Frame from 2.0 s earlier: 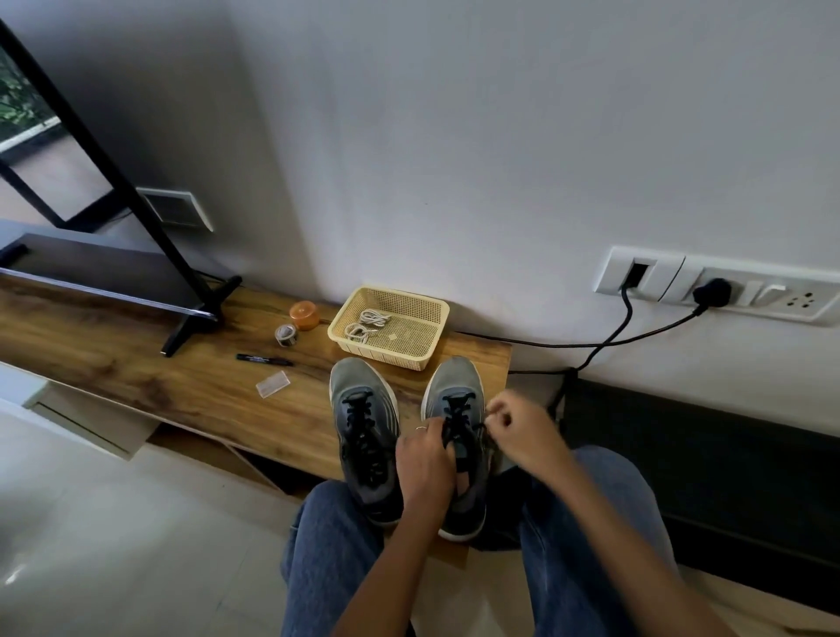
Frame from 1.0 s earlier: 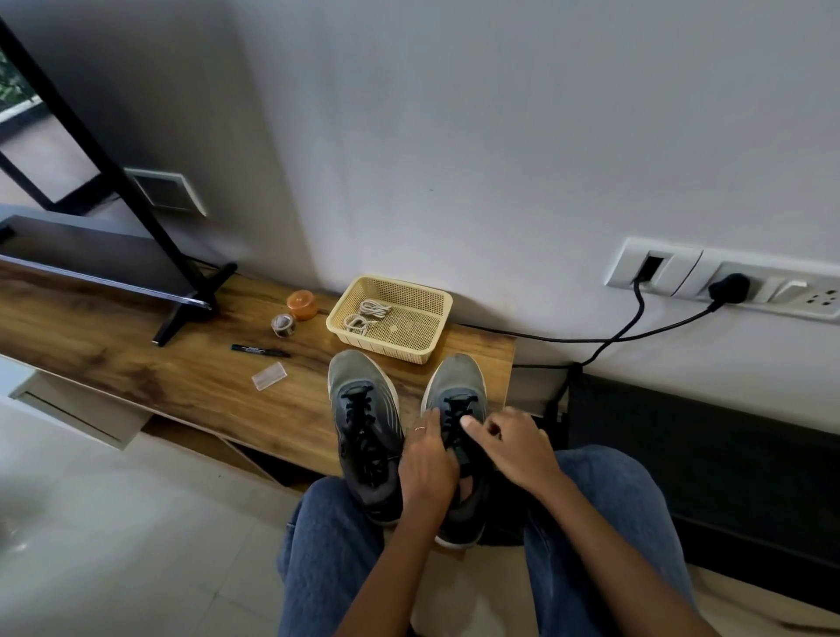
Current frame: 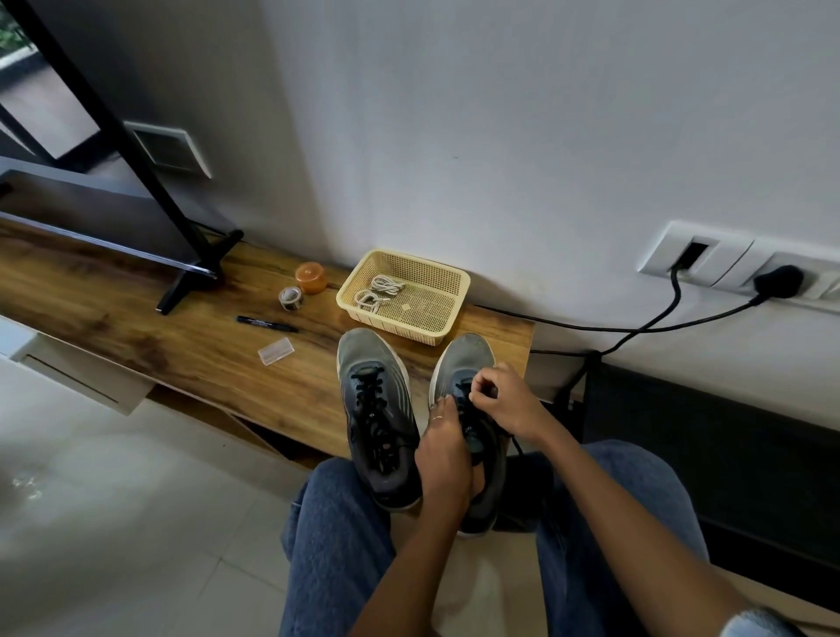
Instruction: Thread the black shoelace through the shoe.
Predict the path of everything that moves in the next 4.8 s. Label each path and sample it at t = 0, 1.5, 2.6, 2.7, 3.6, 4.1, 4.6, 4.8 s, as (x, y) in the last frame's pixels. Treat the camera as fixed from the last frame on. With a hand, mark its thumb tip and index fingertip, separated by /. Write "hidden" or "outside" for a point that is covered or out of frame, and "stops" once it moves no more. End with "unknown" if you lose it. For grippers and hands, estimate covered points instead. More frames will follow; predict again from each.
left hand: (453, 423)/(450, 393) (454, 424)/(448, 387) (455, 434)/(449, 402) (462, 439)/(450, 403) (454, 430)/(444, 388) (445, 413)/(455, 409) (461, 410)/(471, 401) (470, 402)/(459, 403)
right hand: (471, 395)/(474, 398) (488, 401)/(492, 399) (463, 393)/(465, 402) (458, 391)/(467, 403) (467, 433)/(476, 419) (482, 435)/(486, 431) (486, 441)/(485, 436) (486, 445)/(484, 437)

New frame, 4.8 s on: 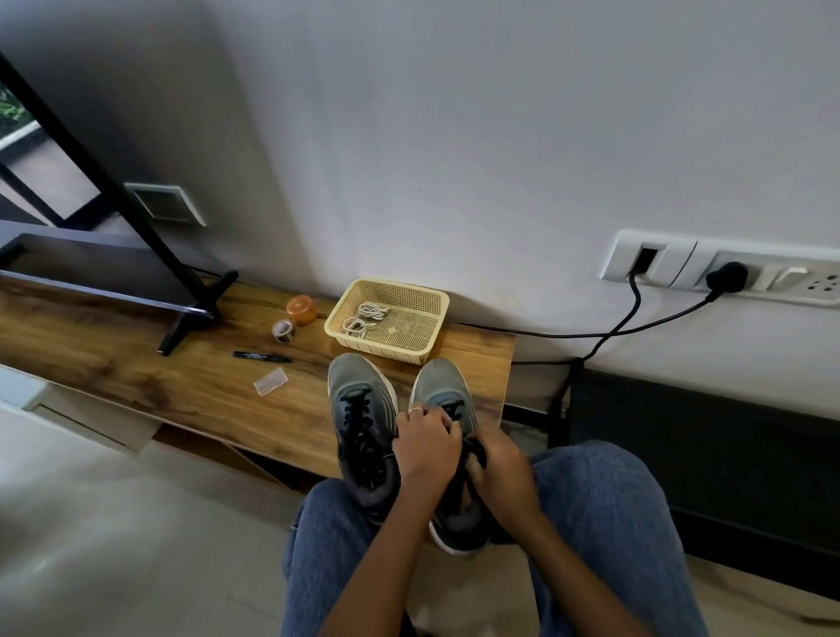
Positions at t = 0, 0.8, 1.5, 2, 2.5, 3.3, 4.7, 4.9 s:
grey sneaker with black laces: (459, 449) (459, 449) (454, 449) (455, 447) (457, 450) (453, 473) stops
black shoelace: (458, 418) (458, 420) (454, 428) (455, 426) (457, 430) (453, 444) (451, 405) (452, 437)
left hand: (451, 414)/(442, 416) (453, 425)/(448, 429) (452, 461)/(433, 416) (438, 446)/(433, 432) (451, 441)/(432, 442) (411, 370)/(420, 394) (441, 377)/(464, 391) (464, 392)/(480, 398)
right hand: (470, 455)/(467, 447) (473, 453)/(472, 446) (466, 446)/(466, 441) (474, 445)/(478, 438) (464, 454)/(483, 447) (499, 378)/(497, 403) (505, 357)/(498, 351) (453, 412)/(447, 408)

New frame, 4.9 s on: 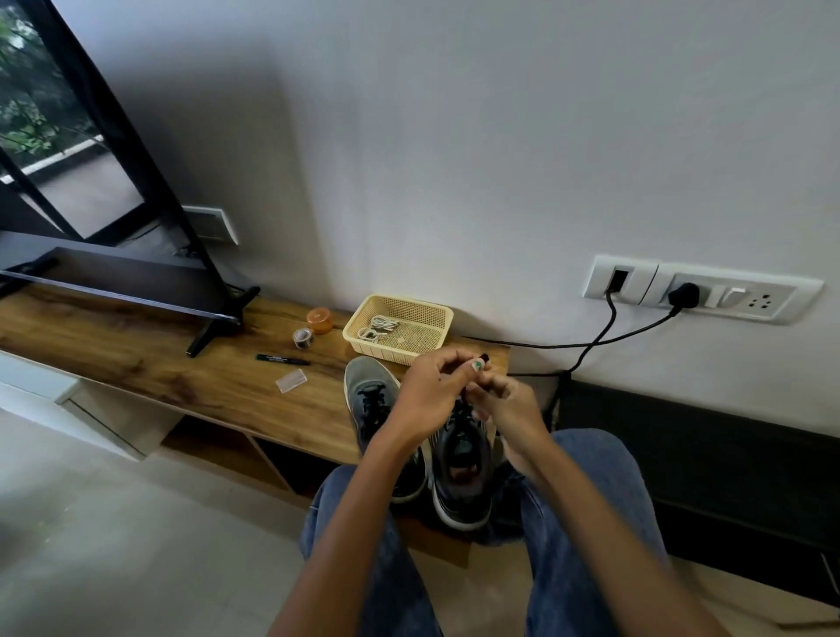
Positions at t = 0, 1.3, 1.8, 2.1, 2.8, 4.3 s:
grey sneaker with black laces: (461, 449) (460, 434) (461, 434) (460, 433) (462, 434) (384, 416)
grey sneaker with black laces: (377, 420) (377, 420) (377, 420) (377, 420) (377, 420) (324, 390)
black shoelace: (465, 401) (467, 428) (468, 433) (464, 430) (464, 430) (729, 445)
left hand: (476, 362)/(488, 365) (463, 481)/(459, 478) (451, 441)/(436, 421) (446, 433)/(447, 419) (457, 436)/(453, 435) (334, 476)/(344, 431)
right hand: (465, 385)/(460, 381) (510, 427)/(487, 418) (496, 433)/(488, 426) (465, 448)/(463, 443) (477, 443)/(488, 430) (385, 482)/(391, 459)

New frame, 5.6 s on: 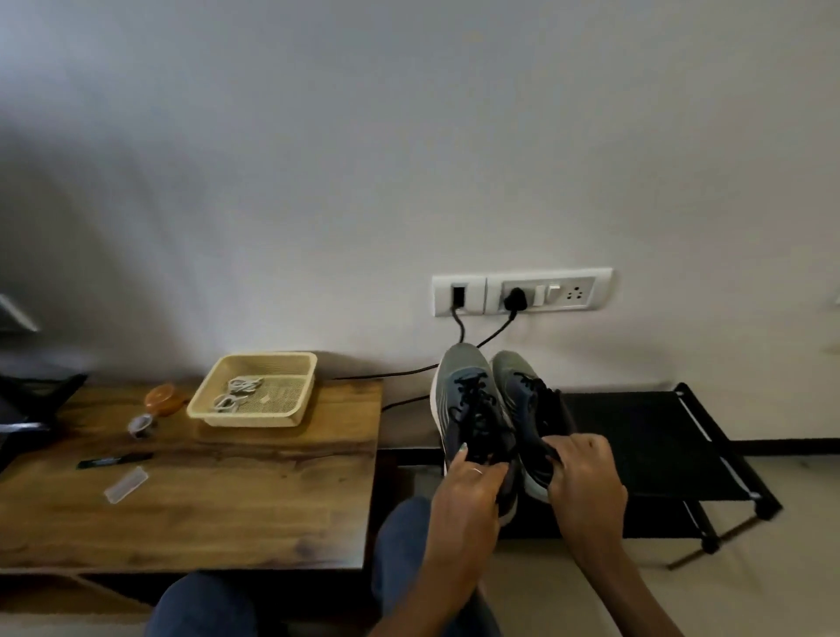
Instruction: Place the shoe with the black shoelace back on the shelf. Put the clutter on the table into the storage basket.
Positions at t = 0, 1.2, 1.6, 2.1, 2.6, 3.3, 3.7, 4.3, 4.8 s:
grey sneaker with black laces: (532, 418) (587, 429) (584, 431) (588, 442) (588, 442) hidden hidden hidden hidden
grey sneaker with black laces: (474, 420) (534, 433) (534, 438) (540, 433) (540, 433) (540, 433) hidden hidden hidden
small round orange container: (164, 399) (164, 399) (164, 399) (164, 399) (164, 399) (164, 399) (164, 399) (163, 405) (201, 361)
left hand: (504, 489)/(512, 482) (563, 483)/(520, 437) (555, 496)/(511, 446) (485, 454)/(457, 414) (328, 452)/(298, 416) (193, 444)/(156, 422) (168, 397)/(154, 395) (173, 418)/(146, 408) (192, 409)/(160, 402)
right hand: (551, 467)/(549, 449) (575, 483)/(613, 454) (582, 485)/(607, 458) (490, 422)/(509, 391) (336, 453)/(342, 410) (216, 461)/(212, 422) (189, 410)/(191, 393) (166, 410)/(139, 395) (192, 368)/(182, 345)

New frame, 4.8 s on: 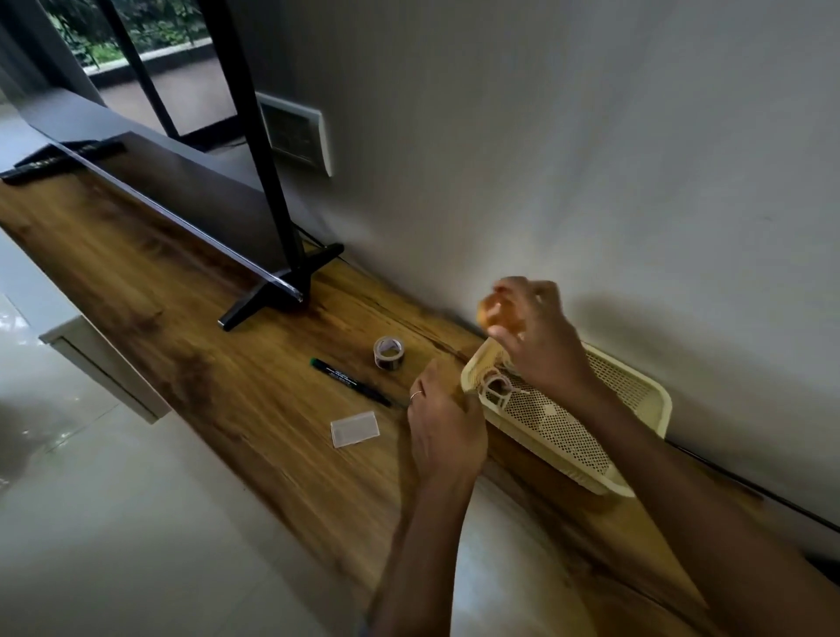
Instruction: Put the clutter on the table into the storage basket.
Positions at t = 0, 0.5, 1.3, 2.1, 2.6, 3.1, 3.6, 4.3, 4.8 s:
small round orange container: (500, 314) (554, 416) hidden (555, 424) stops
small clear round jar: (388, 352) (388, 352) (389, 352) (556, 337) (567, 398) stops
small clear flat plastic case: (354, 428) (354, 428) (354, 428) (395, 387) (522, 379) (604, 412) (591, 454) stops
black marker pen: (352, 382) (352, 382) (352, 382) (352, 382) (352, 382) (352, 382) (352, 382) (348, 380) (563, 355)
left hand: (473, 388)/(432, 348) (515, 397)/(465, 357) (394, 387)/(368, 351) (394, 393)/(371, 370) (529, 390)/(511, 365) (558, 388)/(537, 354) (514, 383)/(501, 345) (362, 398)/(326, 383) (530, 395)/(506, 354)
right hand: (493, 323)/(496, 282) (546, 437)/(536, 391) (395, 360)/(378, 316) (542, 350)/(534, 328) (572, 363)/(563, 359) (609, 389)/(609, 379) (605, 387)/(591, 378) (372, 378)/(373, 377) (596, 375)/(596, 369)

